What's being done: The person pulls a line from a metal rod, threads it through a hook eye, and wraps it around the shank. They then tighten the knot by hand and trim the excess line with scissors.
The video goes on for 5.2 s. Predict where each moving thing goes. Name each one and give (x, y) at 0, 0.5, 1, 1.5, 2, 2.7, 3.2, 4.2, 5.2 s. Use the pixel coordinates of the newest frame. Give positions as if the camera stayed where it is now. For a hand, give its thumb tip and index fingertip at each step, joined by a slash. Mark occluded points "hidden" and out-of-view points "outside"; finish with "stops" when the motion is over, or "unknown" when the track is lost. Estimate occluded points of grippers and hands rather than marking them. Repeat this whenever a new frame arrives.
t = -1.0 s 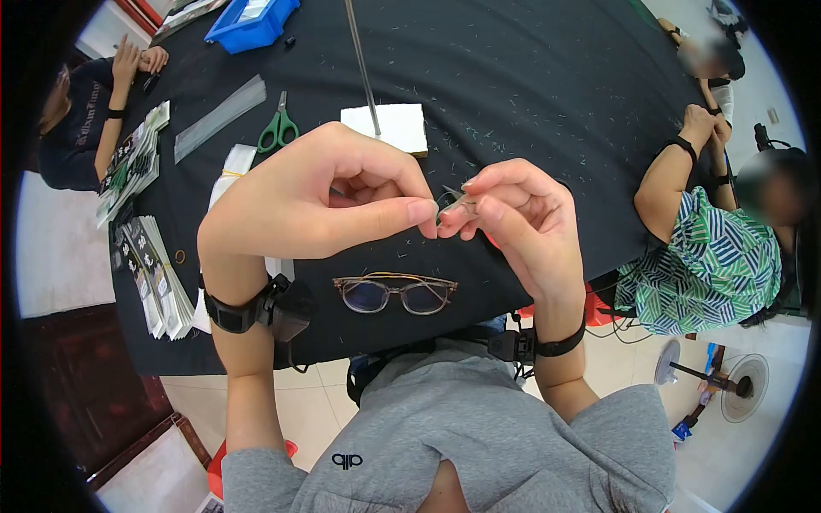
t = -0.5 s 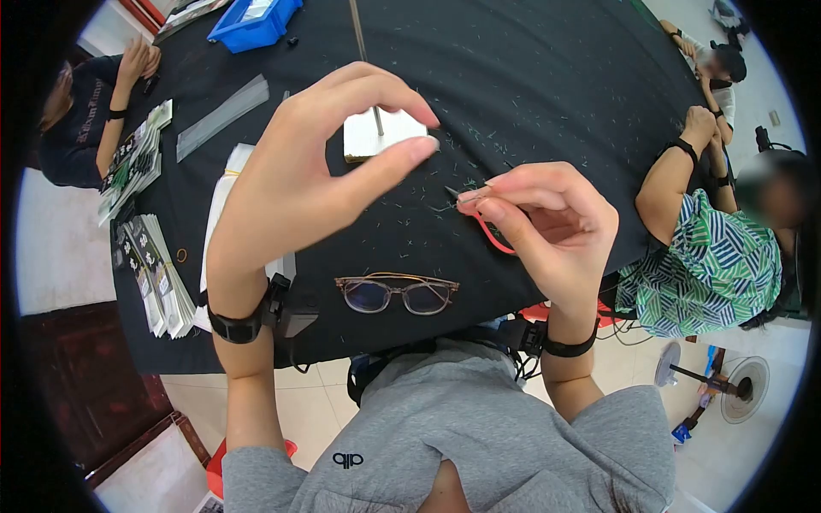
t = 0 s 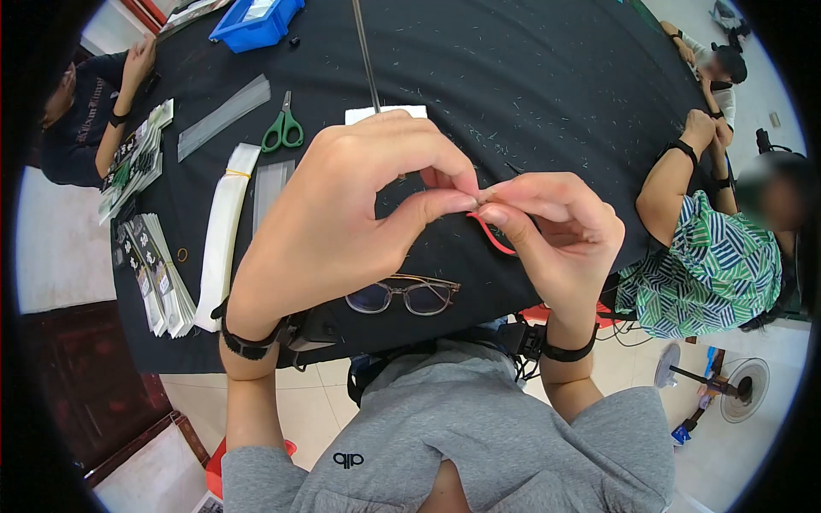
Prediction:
thin green fishing line: (478, 201) (488, 198) (498, 191) (479, 176) (502, 209) (499, 202) (499, 206) (503, 214) (502, 233)
small metal fishing hook: (481, 203) (489, 199) (500, 192) (478, 175) (502, 211) (501, 205) (501, 203) (504, 204) (504, 235)
left hand: (455, 207)/(459, 189) (461, 198)/(463, 184) (483, 194)/(479, 183) (460, 184)/(461, 173) (492, 222)/(483, 209) (484, 218)/(483, 203) (485, 215)/(485, 200) (487, 211)/(489, 195) (479, 239)/(482, 228)
right hand: (485, 213)/(497, 185) (493, 210)/(502, 178) (499, 207)/(512, 175) (517, 194)/(518, 174) (504, 213)/(511, 185) (505, 208)/(513, 183) (510, 209)/(521, 192) (505, 220)/(512, 205) (507, 240)/(517, 229)

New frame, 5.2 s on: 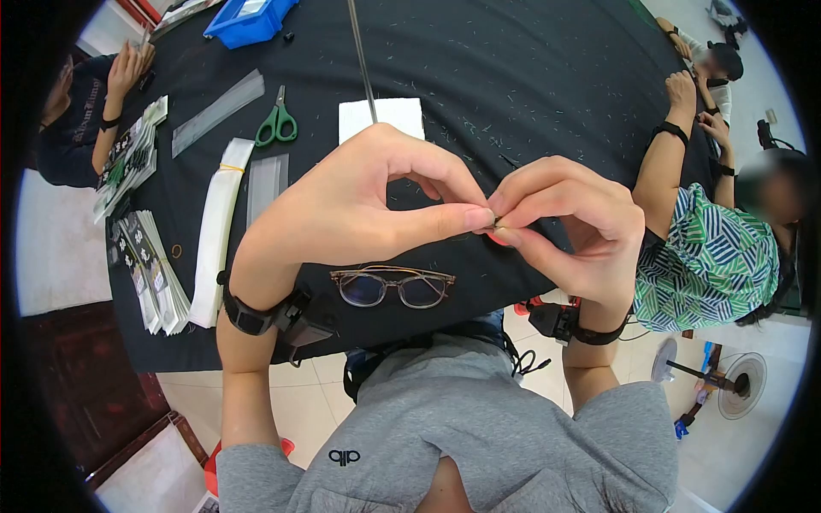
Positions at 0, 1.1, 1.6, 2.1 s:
thin green fishing line: (494, 224) (522, 175) (464, 174) (460, 188)
small metal fishing hook: (496, 226) (607, 151) (497, 194) (500, 190)
left hand: (471, 230)/(474, 219) (410, 248)/(402, 263) (262, 81)/outside (468, 204)/(479, 173)
right hand: (500, 231)/(509, 220) (600, 157)/(607, 152) (493, 197)/(503, 190) (503, 196)/(512, 187)

